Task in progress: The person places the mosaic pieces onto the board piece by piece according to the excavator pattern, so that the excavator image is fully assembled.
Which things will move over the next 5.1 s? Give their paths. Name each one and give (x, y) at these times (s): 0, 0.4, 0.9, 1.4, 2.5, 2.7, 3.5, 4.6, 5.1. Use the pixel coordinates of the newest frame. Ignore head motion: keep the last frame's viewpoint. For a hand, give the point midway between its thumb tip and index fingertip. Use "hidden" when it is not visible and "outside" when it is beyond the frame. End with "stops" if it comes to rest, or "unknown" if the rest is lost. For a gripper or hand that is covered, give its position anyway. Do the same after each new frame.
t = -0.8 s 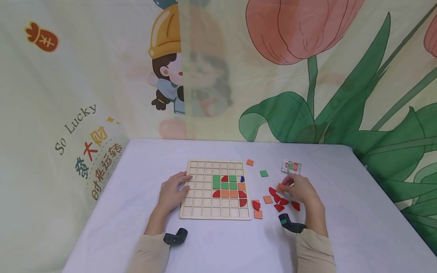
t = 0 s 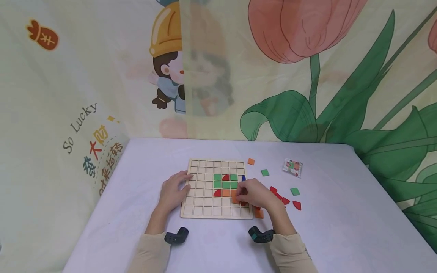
orange square tile: hidden hidden hidden hidden (255, 187) (256, 187) (226, 198) (226, 202) (226, 202)
red quarter-circle tile: (257, 205) (257, 205) (257, 205) (257, 205) (257, 205) (257, 205) hidden (257, 204) (262, 188)
orange square tile: (257, 202) (257, 202) (257, 202) (257, 202) (257, 202) (257, 202) (257, 202) (257, 202) (260, 191)
orange square tile: (259, 214) (259, 214) (259, 214) (259, 214) (259, 214) (259, 214) hidden (260, 215) (259, 198)
right hand: (234, 200) (234, 202) (251, 196) (262, 196) (254, 188) (255, 187) (225, 199) (254, 204) (256, 192)

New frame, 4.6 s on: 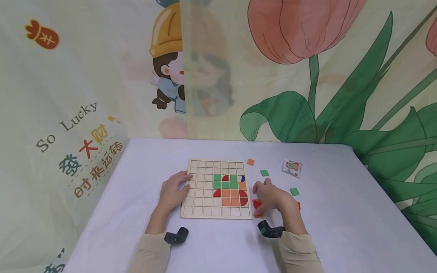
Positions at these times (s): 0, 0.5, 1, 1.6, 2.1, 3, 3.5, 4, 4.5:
red quarter-circle tile: (257, 204) (261, 188) (271, 187) (270, 184) (269, 183) (270, 182) (233, 181) (218, 197) (217, 194)
orange square tile: (256, 202) (260, 191) stops
orange square tile: (259, 215) (258, 197) stops
right hand: (253, 204) (255, 192) (264, 190) (256, 191) (263, 188) (266, 184) (228, 185) (213, 200) (214, 192)

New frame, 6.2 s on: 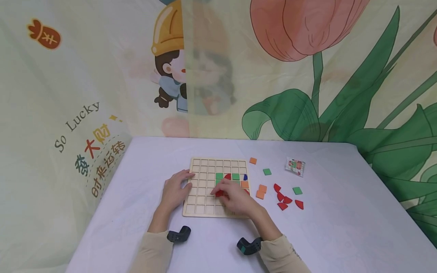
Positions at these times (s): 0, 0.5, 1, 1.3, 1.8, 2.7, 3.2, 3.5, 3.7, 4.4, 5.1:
right hand: (214, 197) (215, 196) (215, 198) (215, 199) (216, 201) (219, 202) (218, 201) (218, 200) (220, 200) (231, 197) (293, 191)

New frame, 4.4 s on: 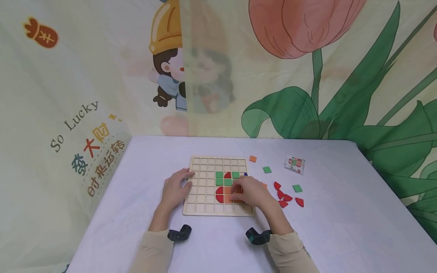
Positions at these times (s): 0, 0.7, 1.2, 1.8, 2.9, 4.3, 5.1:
orange square tile: (264, 186) (264, 186) (264, 186) (264, 186) (260, 179) (215, 177) (211, 175)
right hand: (231, 196) (292, 189) (293, 191) (287, 187) (255, 179) (220, 188) (211, 183)

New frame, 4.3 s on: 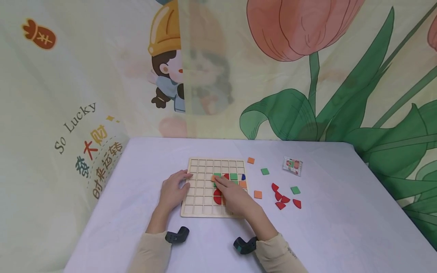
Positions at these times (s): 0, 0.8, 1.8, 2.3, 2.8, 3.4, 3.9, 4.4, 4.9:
red quarter-circle tile: (274, 187) (274, 187) (274, 187) (274, 187) (274, 187) (275, 187) (273, 184) (266, 179) (254, 174)
right hand: (219, 189) (209, 185) unknown

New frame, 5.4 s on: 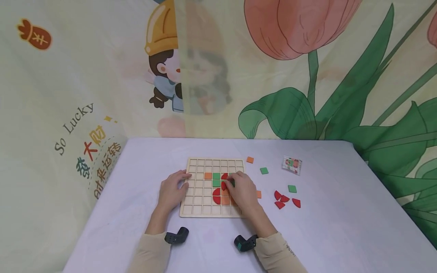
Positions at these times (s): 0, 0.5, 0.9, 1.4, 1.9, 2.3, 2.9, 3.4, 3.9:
red quarter-circle tile: (224, 185) (220, 179) (217, 173) (218, 169) stops
right hand: (225, 183) (218, 187) (214, 182) (213, 179) (212, 178) (211, 178) (211, 178) (221, 173) (253, 165)

